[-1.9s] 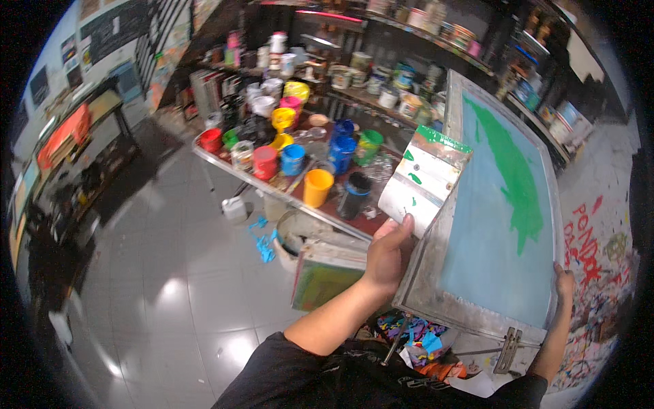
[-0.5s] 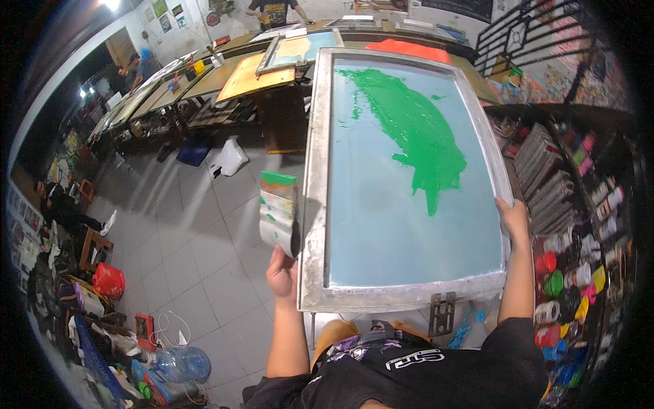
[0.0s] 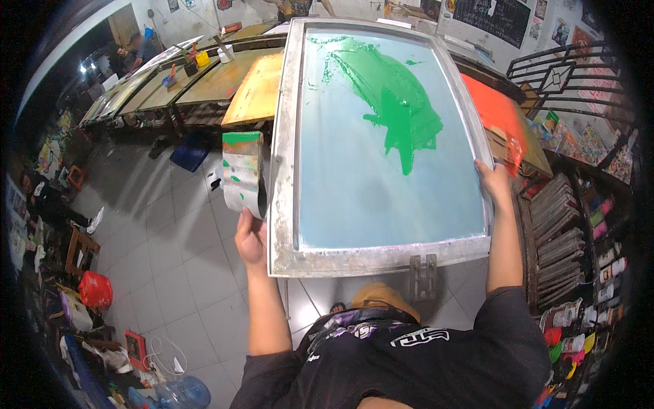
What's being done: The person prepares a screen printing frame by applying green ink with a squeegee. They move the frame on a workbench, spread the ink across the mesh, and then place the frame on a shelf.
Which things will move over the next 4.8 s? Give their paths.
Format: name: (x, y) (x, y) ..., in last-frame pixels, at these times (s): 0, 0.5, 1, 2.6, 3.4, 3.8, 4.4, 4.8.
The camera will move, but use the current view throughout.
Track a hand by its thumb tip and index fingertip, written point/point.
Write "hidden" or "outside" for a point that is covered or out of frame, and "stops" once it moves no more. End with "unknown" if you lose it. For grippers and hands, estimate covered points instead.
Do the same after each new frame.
screen printing frame with green ink: (383, 148) (402, 180) (436, 218) (443, 215) (437, 209) (440, 221) (468, 209) (468, 209)
metal squeegee with green ink: (243, 174) (247, 174) (267, 173) (286, 147) (286, 126) (273, 120) (213, 99) outside
left hand: (244, 209)/(255, 191) (242, 208)/(251, 191) (254, 202)/(276, 195) (271, 168)/(280, 170) (270, 146)/(289, 150) (254, 136)/(265, 130) (186, 135)/(203, 124) outside
right hand: (479, 161)/(487, 169) (500, 219)/(505, 221) (524, 277)/(531, 289) (537, 277)/(541, 301) (526, 265)/(536, 276) (528, 264)/(539, 277) (533, 385)/(554, 372) unknown

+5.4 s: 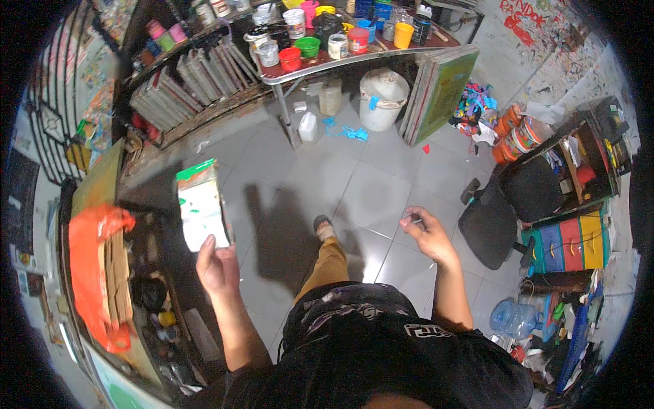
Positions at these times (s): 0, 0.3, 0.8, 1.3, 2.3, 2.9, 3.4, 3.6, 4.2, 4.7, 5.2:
metal squeegee with green ink: (202, 206) (252, 104) (266, 47) (254, 44) (246, 38) (263, 25) (273, 24) (272, 24) (285, 18) (313, 14) (320, 8)
black plastic bag: (327, 26) (327, 26) (327, 26) (327, 25) outside outside (446, 17) stops
putty knife with red stain: hidden hidden hidden hidden hidden hidden hidden hidden hidden (437, 30) (455, 2)
left hand: (209, 238)/(204, 219) (252, 121)/(254, 118) (271, 57)/(267, 56) (259, 50)/(257, 53) (251, 44)/(248, 45) (263, 31)/(270, 36) (274, 27)/(273, 35) (274, 27)/(272, 34) (294, 24)/(286, 28) (322, 19)/(317, 24) (329, 14)/(324, 18)
right hand: (401, 224)/(408, 212) (398, 146)/(404, 147) (365, 46)/(368, 45) (325, 33)/(326, 16) outside outside (444, 22)/(460, 16) (437, 23)/(457, 18) (463, 35)/(467, 37) (450, 40)/(450, 40) (465, 10)/(458, 11)

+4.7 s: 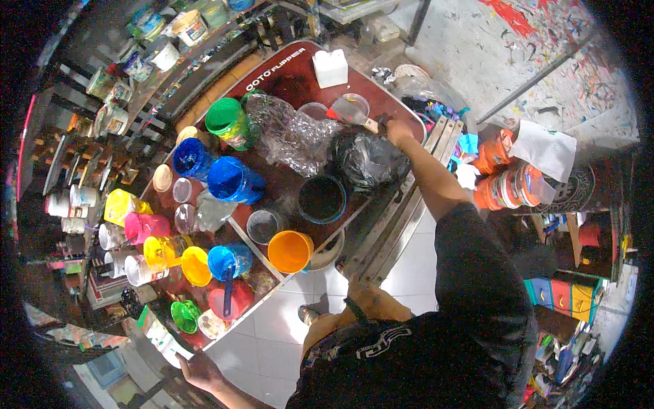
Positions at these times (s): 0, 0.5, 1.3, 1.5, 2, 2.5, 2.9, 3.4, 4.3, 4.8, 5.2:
metal squeegee with green ink: (163, 337) (161, 334) (177, 346) (185, 350) (186, 364) (164, 353) (160, 360) (159, 360) (161, 361) (174, 363) (169, 353)
putty knife with red stain: (356, 113) (391, 87) (197, 273) (189, 294) (179, 302) (209, 270) (198, 318) (200, 331) (193, 331) (213, 314) (370, 179)
left hand: (180, 355)/(179, 345) (181, 356)/(177, 343) (183, 371)/(172, 349) (179, 371)/(171, 352) (174, 381)/(172, 361) (193, 372)/(174, 364) (176, 377)/(171, 365) (175, 379)/(170, 368) (177, 381)/(171, 369) (186, 387)/(176, 371) (180, 379)/(176, 364)
right hand: (385, 133)/(385, 125) (421, 113)/(401, 122) (234, 300)/(228, 293) (226, 311)/(222, 317) (215, 323)/(205, 312) (241, 303)/(235, 279) (248, 344)/(227, 329) (252, 353)/(228, 342) (248, 363)/(228, 343) (248, 336)/(235, 333) (383, 218)/(375, 199)

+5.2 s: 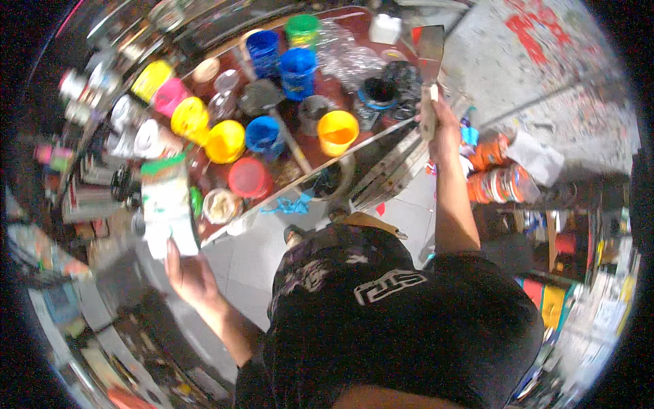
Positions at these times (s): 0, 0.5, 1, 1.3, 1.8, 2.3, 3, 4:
metal squeegee with green ink: (169, 206) (188, 209) (185, 224) (215, 177) (195, 173) (259, 142) (281, 152) (203, 191)
putty knife with red stain: (430, 77) (402, 59) hidden hidden hidden hidden hidden hidden
left hand: (168, 245)/(168, 228) (185, 237)/(188, 228) (198, 250)/(195, 243) (230, 206)/(231, 197) (210, 203)/(218, 197) (225, 205)/(212, 207) (243, 207)/(250, 199) (230, 237)/(233, 233)
right hand: (434, 103)/(427, 95) (418, 78)/(418, 73) (429, 49)/(437, 43) (348, 145)/(335, 116) (206, 195)/(206, 182) (266, 166)/(273, 144) (292, 168)/(298, 147) (227, 195)/(207, 193)

